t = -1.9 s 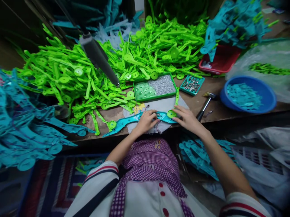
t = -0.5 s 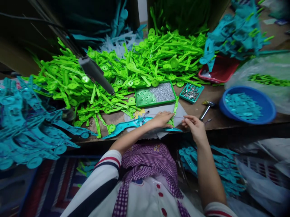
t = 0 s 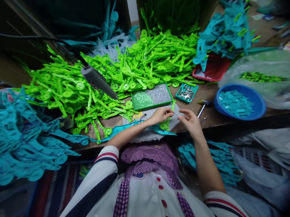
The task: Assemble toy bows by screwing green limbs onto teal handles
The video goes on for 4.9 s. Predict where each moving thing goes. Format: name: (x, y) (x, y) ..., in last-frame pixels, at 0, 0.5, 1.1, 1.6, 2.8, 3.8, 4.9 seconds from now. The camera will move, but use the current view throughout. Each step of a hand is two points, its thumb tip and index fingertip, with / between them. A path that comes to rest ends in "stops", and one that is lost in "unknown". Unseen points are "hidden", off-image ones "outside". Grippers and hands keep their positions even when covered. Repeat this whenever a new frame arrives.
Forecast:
left hand: (174, 115)/(174, 116) (174, 115)/(176, 115) (173, 115)/(174, 115) (172, 120)/(173, 107) (171, 123)/(174, 109) (171, 123)/(174, 110) (170, 118)/(172, 118)
right hand: (178, 116)/(179, 112) (175, 113)/(178, 112) (173, 113)/(174, 115) (175, 109)/(178, 110) (172, 109)/(175, 111) (170, 111)/(175, 108) (170, 111)/(174, 107)

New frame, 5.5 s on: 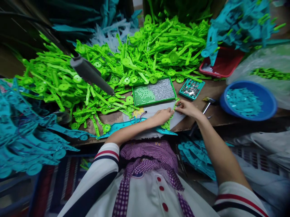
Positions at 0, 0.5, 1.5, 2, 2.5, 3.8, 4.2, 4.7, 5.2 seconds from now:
left hand: (168, 115)/(174, 113) (166, 113)/(168, 113) (172, 115)/(169, 117) (172, 116)/(169, 117) (171, 116)/(169, 117) (167, 119)/(170, 119) (167, 118)/(169, 119) (165, 125)/(168, 124) (166, 123)/(169, 122)
right hand: (173, 109)/(176, 106) (173, 109)/(176, 106) (173, 109)/(175, 107) (173, 110)/(175, 107) (174, 114)/(174, 112) (170, 117)/(171, 116) (170, 118)/(172, 113) (170, 118)/(172, 114) (176, 117)/(174, 115)

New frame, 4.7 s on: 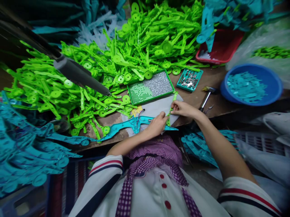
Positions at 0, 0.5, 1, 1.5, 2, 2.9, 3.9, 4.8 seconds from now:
left hand: (165, 121)/(168, 119) (166, 119)/(169, 117) (166, 119)/(169, 119) (174, 111)/(172, 106) (173, 110)/(172, 106) (170, 110)/(175, 105) (170, 109)/(174, 106) (170, 111)/(172, 105)
right hand: (170, 113)/(172, 109) (176, 112)/(174, 109) (174, 110)/(173, 109) (175, 110)/(173, 109) (176, 110)/(173, 109) (175, 108)/(174, 108) (174, 103)/(176, 103) (180, 108)/(176, 105)

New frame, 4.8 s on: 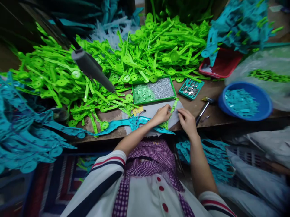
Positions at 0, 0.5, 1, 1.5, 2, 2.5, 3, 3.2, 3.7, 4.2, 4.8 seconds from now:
left hand: (170, 115)/(172, 110) (170, 115)/(172, 111) (169, 115)/(170, 111) (166, 123)/(164, 122) (157, 125)/(161, 124) (156, 127)/(161, 124) (155, 125)/(159, 123) (153, 127)/(155, 126) (150, 125)/(155, 125) (147, 120)/(153, 124) (148, 119)/(153, 124)
right hand: (180, 113)/(177, 110) (177, 115)/(172, 112) (173, 117)/(169, 115) (170, 116)/(169, 115) (170, 116)/(169, 115) (169, 117)/(169, 114) (169, 118)/(169, 115) (168, 118)/(169, 115) (160, 124)/(158, 122) (156, 125)/(155, 125) (156, 123)/(157, 125)

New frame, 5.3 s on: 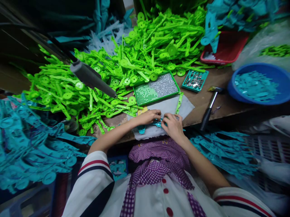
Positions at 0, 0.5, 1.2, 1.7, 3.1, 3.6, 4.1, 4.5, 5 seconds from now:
clear plastic limb cover: hidden hidden hidden hidden hidden hidden (102, 35) (142, 34) (186, 103)
clear plastic limb cover: hidden hidden hidden hidden hidden hidden (100, 39) (132, 46) (126, 106)
left hand: (154, 119)/(159, 123) (154, 117)/(161, 119) (175, 117)/(177, 111) (174, 117)/(178, 110) (111, 50)/(109, 42) (111, 52)/(108, 44) (107, 44)/(107, 37) (136, 68)/(134, 57) (128, 121)/(129, 112)
right hand: (162, 121)/(162, 123) (184, 119)/(180, 114) (179, 119)/(174, 115) (183, 111)/(179, 110) (180, 116)/(179, 116) unknown

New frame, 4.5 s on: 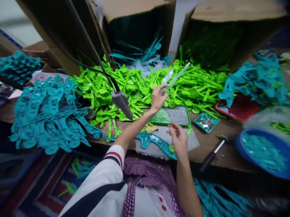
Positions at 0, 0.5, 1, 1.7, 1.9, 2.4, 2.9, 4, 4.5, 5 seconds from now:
green bow limb: (185, 135) (185, 135) (185, 135) (184, 140) stops
clear plastic limb cover: (178, 76) (194, 137) (202, 144) (192, 141) (193, 141) (192, 141) (188, 137) (211, 127) (195, 144) (191, 141)
clear plastic limb cover: (167, 79) (142, 117) (131, 121) stops
left hand: (163, 93)/(166, 87) (139, 131)/(144, 124) (166, 136)/(169, 132) (177, 146)/(178, 144) (177, 148)/(178, 146) (175, 146)/(178, 144) (175, 146)/(179, 143) (175, 146)/(183, 146) stops
right hand: (171, 127)/(171, 123) (185, 136)/(184, 131) (195, 147)/(195, 143) (190, 143)/(191, 140) (190, 143)/(191, 140) (190, 144)/(191, 141) (183, 144)/(184, 138) (201, 135)/(201, 127) (189, 146)/(190, 142) (186, 144)/(187, 143)

